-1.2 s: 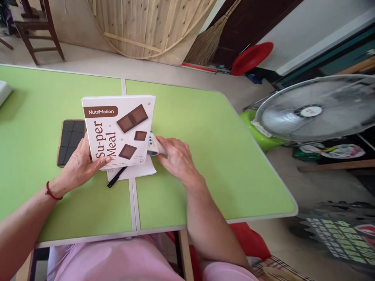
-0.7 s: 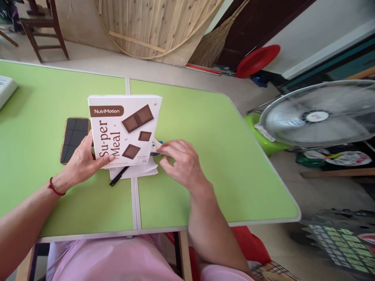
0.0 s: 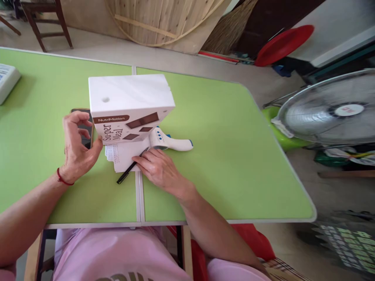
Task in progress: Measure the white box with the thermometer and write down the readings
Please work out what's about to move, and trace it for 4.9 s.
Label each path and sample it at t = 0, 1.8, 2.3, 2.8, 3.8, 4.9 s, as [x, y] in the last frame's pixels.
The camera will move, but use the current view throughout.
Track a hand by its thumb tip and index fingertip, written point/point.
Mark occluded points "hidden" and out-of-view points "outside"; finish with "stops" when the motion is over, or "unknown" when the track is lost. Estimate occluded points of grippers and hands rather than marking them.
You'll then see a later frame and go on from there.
black pen: [129, 169] [144, 176] [144, 176] [144, 176] [146, 175] [146, 174]
left hand: [98, 134]/[89, 118] [108, 189]/[117, 183] [108, 187]/[119, 178] unknown
right hand: [138, 162]/[132, 160] [125, 170]/[128, 176] [126, 169]/[128, 174] [127, 170]/[130, 175] stops

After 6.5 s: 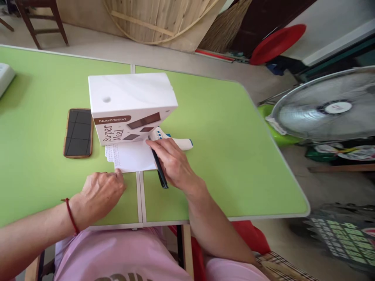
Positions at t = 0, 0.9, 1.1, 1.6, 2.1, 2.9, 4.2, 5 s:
white NutriMotion Super Meal box: [131, 107] [123, 112] [129, 119] [122, 118] [123, 118] [125, 118] [125, 119] hidden
white and blue infrared thermometer: [170, 140] [163, 139] [168, 141] [149, 162] [143, 163] [143, 164] [166, 144] [163, 144]
black pen: [159, 166] [134, 182] stops
left hand: [110, 183]/[115, 177] [117, 138]/[101, 119] [119, 144]/[105, 122] [113, 137]/[107, 127] [114, 138]/[110, 129] [115, 138]/[111, 128] [118, 139]/[110, 123] unknown
right hand: [155, 151]/[141, 141] [172, 146]/[162, 133] [168, 147]/[166, 132] [137, 176]/[139, 174] [128, 178]/[135, 175] [128, 177]/[136, 175] [167, 151]/[158, 136] [169, 147]/[159, 137]

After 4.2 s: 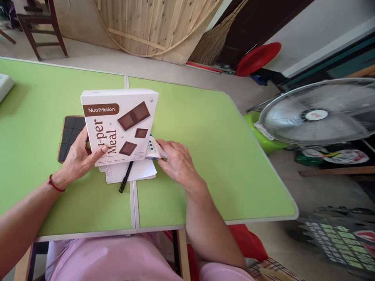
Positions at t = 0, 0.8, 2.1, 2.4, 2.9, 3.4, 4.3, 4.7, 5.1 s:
white NutriMotion Super Meal box: [119, 126] hidden [127, 113] stops
black pen: [127, 176] [127, 176] [144, 180] stops
right hand: [161, 156]/[152, 142] [162, 152]/[152, 143] [123, 178]/[124, 176] [121, 179]/[125, 180] [120, 179]/[124, 180] [121, 180]/[125, 181] stops

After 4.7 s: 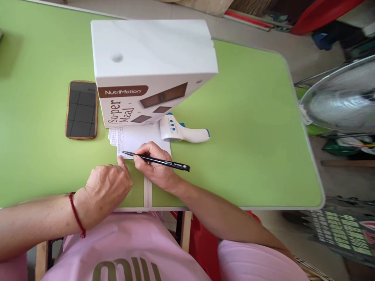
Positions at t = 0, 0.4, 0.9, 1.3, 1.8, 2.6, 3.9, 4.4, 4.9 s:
white NutriMotion Super Meal box: [151, 71] [151, 71] [151, 71] [151, 71] [151, 71] [151, 71] [151, 71] [151, 71] [141, 79]
black pen: [156, 160] [156, 161] [159, 158] [159, 159] [157, 158] [159, 159] [147, 145] [145, 139] [149, 134]
left hand: [105, 176]/[119, 165] [106, 176]/[120, 163] [105, 176]/[119, 164] [105, 176]/[119, 164] [106, 175]/[118, 165] [106, 175]/[119, 164] [120, 158]/[112, 159] [120, 157]/[111, 160] unknown
right hand: [134, 156]/[138, 159] [134, 157]/[140, 160] [136, 156]/[141, 157] [135, 156]/[141, 159] [134, 156]/[138, 158] [136, 156]/[140, 158] [160, 140]/[149, 130] [132, 160]/[135, 153] [143, 152]/[141, 151]

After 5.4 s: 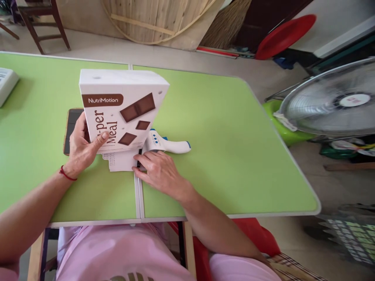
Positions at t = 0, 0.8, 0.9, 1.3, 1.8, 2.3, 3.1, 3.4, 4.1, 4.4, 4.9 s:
white NutriMotion Super Meal box: [122, 110] [121, 124] [123, 122] [122, 122] [124, 122] [123, 122] [122, 121] [122, 121] [124, 121] [122, 122] [123, 125]
white and blue infrared thermometer: [166, 144] [168, 134] [180, 138] [140, 165] [138, 165] [139, 165] [139, 165] [139, 165] [194, 130] [165, 136] [166, 138]
left hand: [111, 133]/[98, 115] [111, 136]/[104, 120] [118, 141]/[104, 121] [119, 141]/[106, 124] [120, 143]/[105, 125] [121, 143]/[106, 124] [120, 144]/[105, 126] [121, 144]/[106, 123] [121, 144]/[106, 122] [118, 144]/[104, 123] [116, 144]/[101, 126]
right hand: [137, 165]/[135, 162] [167, 147]/[168, 132] [159, 153]/[162, 143] [132, 181]/[139, 180] [129, 182]/[136, 180] [130, 181]/[139, 182] [129, 181]/[138, 181] [129, 181]/[137, 180] [172, 149]/[173, 143] [168, 145]/[164, 130] [171, 145]/[160, 129]

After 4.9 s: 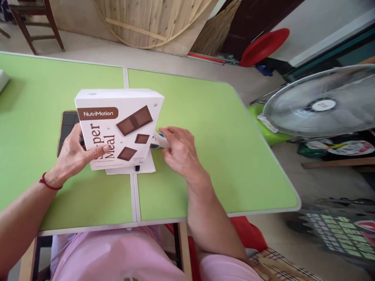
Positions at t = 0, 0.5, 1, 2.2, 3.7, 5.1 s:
white NutriMotion Super Meal box: [119, 128] [119, 119] [119, 112] [122, 110] stops
black pen: [138, 168] [138, 158] [147, 159] [146, 164] [152, 171] [151, 169]
right hand: [166, 147]/[155, 132] [137, 157]/[136, 147] [148, 161]/[137, 148] [147, 163]/[143, 158] [139, 162]/[126, 150] [130, 155]/[123, 151]

